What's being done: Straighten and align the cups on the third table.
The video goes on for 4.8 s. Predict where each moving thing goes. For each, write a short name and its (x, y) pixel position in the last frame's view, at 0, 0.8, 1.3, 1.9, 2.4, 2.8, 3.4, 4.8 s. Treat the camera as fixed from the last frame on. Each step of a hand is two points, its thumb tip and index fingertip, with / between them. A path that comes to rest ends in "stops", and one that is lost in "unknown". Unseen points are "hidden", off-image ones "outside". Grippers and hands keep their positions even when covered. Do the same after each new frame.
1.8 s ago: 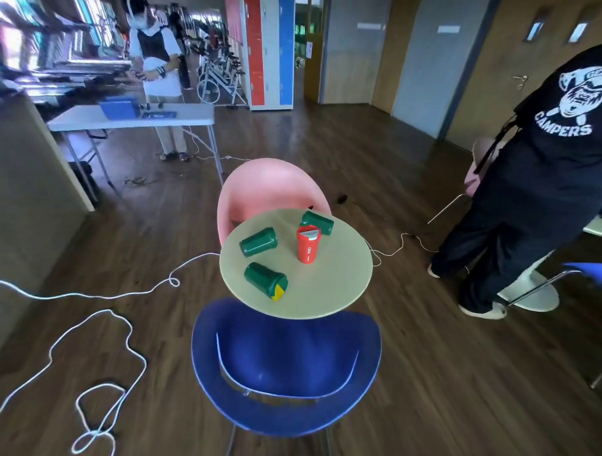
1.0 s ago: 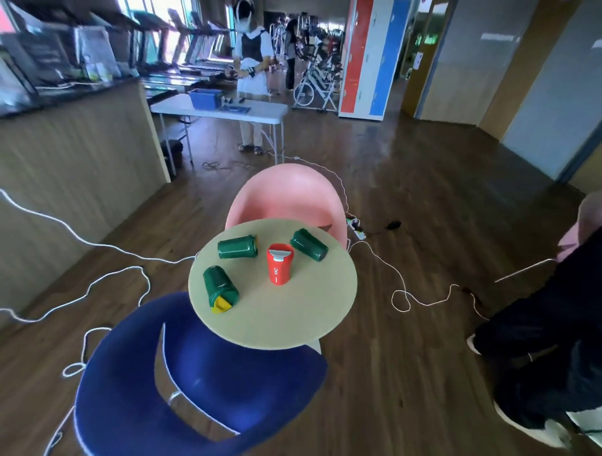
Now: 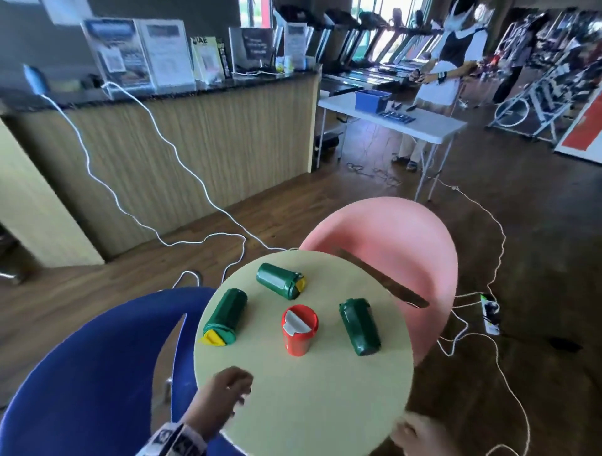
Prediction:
green cup with yellow lid flap: (225, 317) (229, 310) (229, 312) (229, 312) (261, 294) (269, 303) (263, 303) (263, 303)
green cup with yellow lid flap: (280, 281) (280, 281) (280, 281) (280, 281) (280, 281) (280, 281) (286, 283) (291, 273)
green cup with yellow lid flap: (359, 326) (358, 327) (353, 325) (330, 295) stops

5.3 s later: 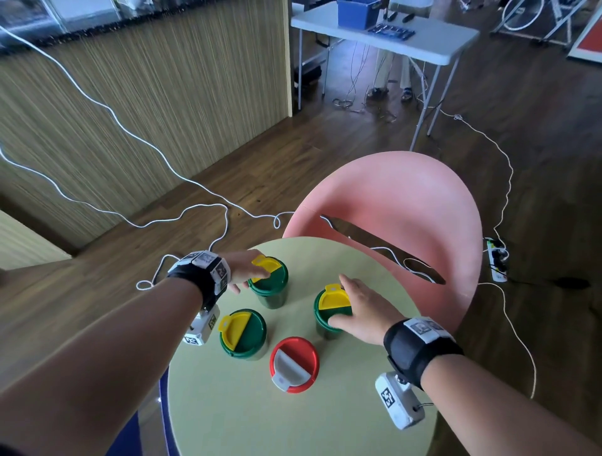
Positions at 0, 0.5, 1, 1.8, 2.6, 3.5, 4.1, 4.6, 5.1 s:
green cup with yellow lid flap: (244, 335) (244, 335) (244, 335) (245, 338) (245, 340) (262, 365) stops
green cup with yellow lid flap: (269, 281) (282, 290) (285, 292) (284, 296) (284, 296) (284, 296) (284, 296) (287, 294) (253, 305)
red cup with white lid flap: (294, 365) (294, 365) (294, 365) (294, 365) (293, 366) (303, 358) (309, 353) stops
left hand: (264, 275)/(262, 258) (282, 271)/(282, 263) (273, 273)/(267, 267) (233, 324)/(235, 317) (233, 334)/(231, 326) (250, 360)/(250, 347) (246, 304)/(239, 292) (287, 279)/(295, 259) (253, 293)/(244, 289)
right hand: (331, 318)/(340, 272) (339, 291)/(328, 278) (338, 291)/(327, 277) (344, 298)/(344, 285) (302, 388)/(282, 351) (306, 375)/(290, 333) (334, 313)/(320, 297) (344, 293)/(326, 286) (342, 293)/(328, 287)

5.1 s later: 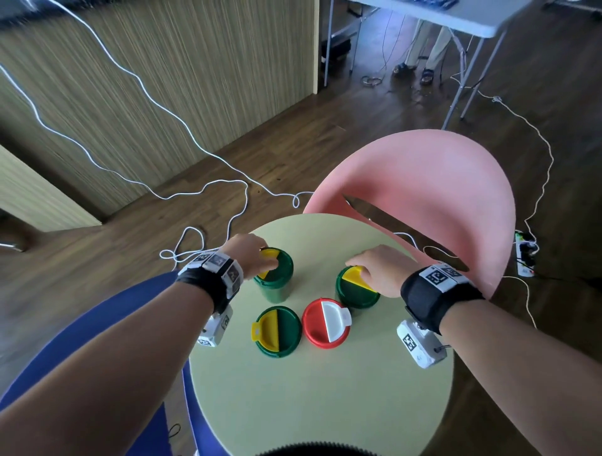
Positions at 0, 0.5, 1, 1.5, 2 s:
green cup with yellow lid flap: (274, 274) (276, 286) stops
green cup with yellow lid flap: (357, 289) (324, 275) stops
left hand: (274, 262)/(265, 258) (276, 280)/(263, 272) (274, 278)/(266, 277) (274, 277)/(264, 273) (270, 275)/(258, 271)
right hand: (363, 269)/(349, 262) (340, 261)/(347, 267) (334, 265)/(341, 269) (335, 269)/(330, 265) (328, 269)/(331, 254)

